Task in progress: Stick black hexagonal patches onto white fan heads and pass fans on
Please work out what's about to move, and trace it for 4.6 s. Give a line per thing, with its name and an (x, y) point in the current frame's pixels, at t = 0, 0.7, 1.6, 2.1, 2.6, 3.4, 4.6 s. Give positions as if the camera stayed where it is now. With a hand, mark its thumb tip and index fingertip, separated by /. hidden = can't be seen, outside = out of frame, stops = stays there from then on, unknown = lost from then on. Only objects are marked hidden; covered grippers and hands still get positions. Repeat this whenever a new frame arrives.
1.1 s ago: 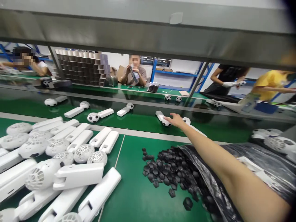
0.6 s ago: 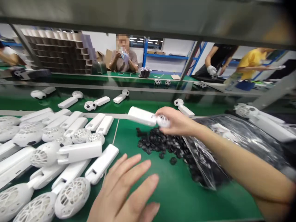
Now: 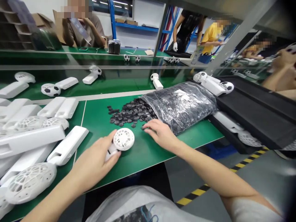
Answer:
white handheld soccer-ball fan: (116, 146) (106, 147) (108, 145) (107, 148) (107, 141) (106, 142) (110, 142)
left hand: (119, 151)/(118, 133) (113, 147)/(118, 132) (123, 147)/(124, 130) (113, 147)/(123, 132) (111, 147)/(126, 133) (129, 152)/(125, 134) (117, 165)/(126, 142)
right hand: (143, 132)/(141, 130) (136, 140)/(133, 140) (125, 146)/(130, 137) (142, 131)/(142, 130) (139, 139)/(136, 140) (128, 150)/(125, 137) (134, 138)/(132, 139)

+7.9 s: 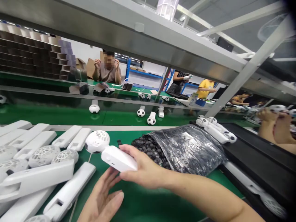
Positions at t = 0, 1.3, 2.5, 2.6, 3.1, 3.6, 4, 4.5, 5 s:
white handheld soccer-ball fan: (110, 152) (101, 133) stops
white handheld soccer-ball fan: (94, 107) (101, 110) (117, 196) (116, 195) (118, 194) (119, 194) (120, 205) (123, 204) (122, 202)
right hand: (121, 173)/(120, 144) (118, 116)/(118, 109) (144, 158)/(142, 156) (141, 158)/(140, 157) (146, 168)/(144, 167) (152, 192)/(145, 189) (148, 208)/(145, 208) (140, 206)/(144, 207) (140, 207)/(144, 188)

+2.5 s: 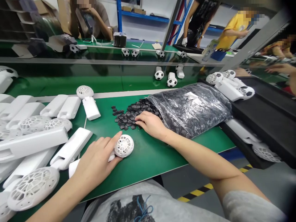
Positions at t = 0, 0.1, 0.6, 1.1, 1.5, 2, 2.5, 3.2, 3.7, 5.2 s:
white handheld soccer-ball fan: (107, 155) (106, 155) (108, 154) (108, 154) (110, 162) (110, 162) (110, 160) (108, 152) (111, 148) (109, 150)
left hand: (118, 153)/(121, 133) (118, 154)/(120, 134) (119, 154)/(122, 134) (117, 154)/(126, 136) (121, 158)/(124, 136) (128, 160)/(125, 139) (128, 160)/(127, 140) (114, 154)/(131, 140) (127, 167)/(129, 139) (131, 167)/(128, 141)
right hand: (137, 122)/(135, 121) (134, 123)/(133, 122) (137, 131)/(135, 131) (141, 150)/(134, 149) (136, 163)/(133, 163) (131, 161)/(134, 161) (130, 161)/(134, 147) (133, 135)/(133, 135) (136, 166)/(132, 167) (140, 163)/(136, 165)

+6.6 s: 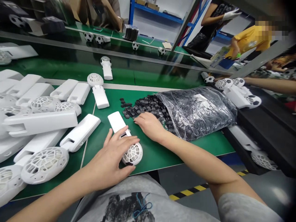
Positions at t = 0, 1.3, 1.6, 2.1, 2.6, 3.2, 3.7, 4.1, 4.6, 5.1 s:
white handheld soccer-ball fan: (126, 138) (122, 139) (121, 144) (117, 146) (114, 144) (113, 146) (112, 157) (136, 74) (172, 76) (172, 76)
white handheld soccer-ball fan: (16, 54) (16, 54) (16, 54) (16, 54) (16, 54) (16, 54) (16, 54) (16, 54) (84, 53) (98, 92)
left hand: (134, 164)/(140, 141) (129, 160)/(132, 146) (123, 167)/(129, 148) (120, 174)/(121, 152) (106, 170)/(114, 148) (115, 165)/(112, 148) (106, 170)/(109, 155) (63, 66)/(64, 48) (85, 62)/(86, 63) unknown
right hand: (137, 122)/(135, 123) (128, 161)/(134, 151) (128, 117)/(127, 117) (136, 117)/(135, 119) (133, 144)/(126, 144) (118, 160)/(116, 161) (117, 163)/(111, 146) (140, 89)/(143, 80) (142, 87)/(141, 85) (127, 105)/(127, 107)

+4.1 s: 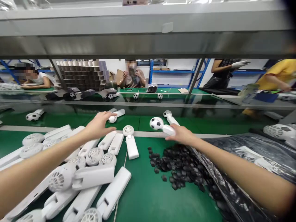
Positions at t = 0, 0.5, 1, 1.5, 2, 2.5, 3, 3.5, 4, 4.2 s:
white handheld soccer-ball fan: (163, 126) (240, 155) stops
white handheld soccer-ball fan: (117, 115) (123, 114) (131, 144) outside outside outside outside (150, 217) (153, 214) (154, 217)
left hand: (116, 130)/(117, 118) (124, 118)/(124, 117) unknown
right hand: (168, 140)/(170, 131) (170, 139)/(168, 136) (156, 157)/(156, 158) (174, 158)/(169, 156) outside outside outside/(180, 208) (171, 179)/(166, 178) outside outside/(183, 218)

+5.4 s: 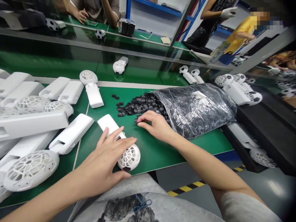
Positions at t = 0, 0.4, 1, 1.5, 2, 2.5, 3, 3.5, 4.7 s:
white handheld soccer-ball fan: (119, 142) (117, 143) (115, 145) (115, 146) (115, 147) (111, 147) stops
left hand: (131, 170)/(137, 142) (117, 169)/(128, 147) (114, 172)/(125, 150) (119, 170)/(124, 152) (117, 170)/(123, 154) (105, 169)/(113, 150) (101, 172)/(112, 148) (99, 173)/(112, 149) (107, 163)/(110, 149)
right hand: (138, 126)/(137, 125) (136, 122)/(138, 121) (126, 169)/(122, 171) (120, 172)/(125, 169) (130, 144)/(132, 142) (139, 127)/(137, 125) (143, 129)/(145, 130) (118, 163)/(116, 164) (111, 162)/(113, 164)

